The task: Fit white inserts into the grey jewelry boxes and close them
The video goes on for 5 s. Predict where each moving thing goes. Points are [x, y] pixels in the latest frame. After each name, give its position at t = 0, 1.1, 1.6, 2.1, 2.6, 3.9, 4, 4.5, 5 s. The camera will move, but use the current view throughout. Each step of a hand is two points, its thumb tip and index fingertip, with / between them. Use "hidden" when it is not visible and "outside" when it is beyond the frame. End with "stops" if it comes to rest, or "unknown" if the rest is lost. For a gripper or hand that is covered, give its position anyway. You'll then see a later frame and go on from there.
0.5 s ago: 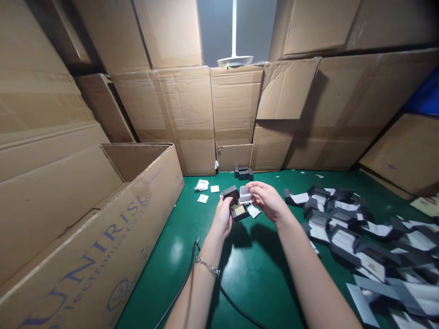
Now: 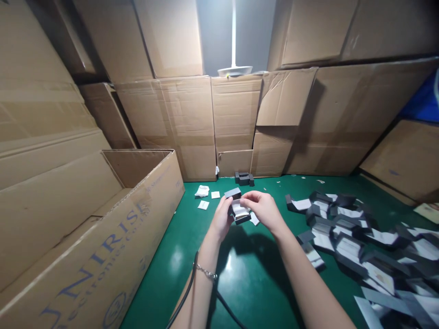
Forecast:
grey jewelry box: [237, 205] [234, 202] [233, 203] [233, 202] [232, 201] [252, 204] [256, 209] [246, 210] [238, 207]
white insert card: [239, 207] [237, 209] [236, 208] hidden hidden [253, 200] [256, 205] hidden hidden
left hand: [233, 197]/[235, 195] [236, 204]/[233, 194] [234, 201]/[231, 194] [234, 201]/[232, 194] [234, 200]/[233, 197] [257, 222]/[246, 199] [258, 230]/[246, 200] [250, 221]/[251, 206] [245, 219]/[244, 203]
right hand: [241, 201]/[241, 201] [239, 198]/[237, 199] [237, 197]/[236, 198] [238, 199]/[236, 200] [239, 199]/[236, 202] [259, 193]/[258, 189] [262, 194]/[259, 190] [244, 205]/[242, 191] [236, 211]/[233, 205]

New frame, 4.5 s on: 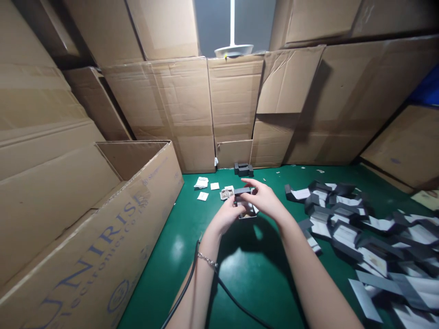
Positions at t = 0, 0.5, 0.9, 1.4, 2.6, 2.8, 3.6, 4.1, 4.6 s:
grey jewelry box: [245, 199] [237, 197] [241, 198] [237, 196] [235, 197] [234, 196] [237, 196] [242, 201] [221, 207]
left hand: [249, 210]/[250, 195] [244, 208]/[243, 193] [241, 210]/[242, 194] [240, 208]/[241, 194] [239, 206]/[238, 192] [237, 206]/[237, 191] [240, 204]/[239, 192] [242, 198]/[242, 189] [220, 202]/[217, 199]
right hand: [243, 194]/[240, 180] [235, 201]/[231, 195] [237, 199]/[233, 194] [235, 198]/[229, 191] [244, 199]/[239, 196] [243, 197]/[235, 193] [246, 198]/[241, 194] [247, 198]/[238, 195] [255, 199]/[253, 192]

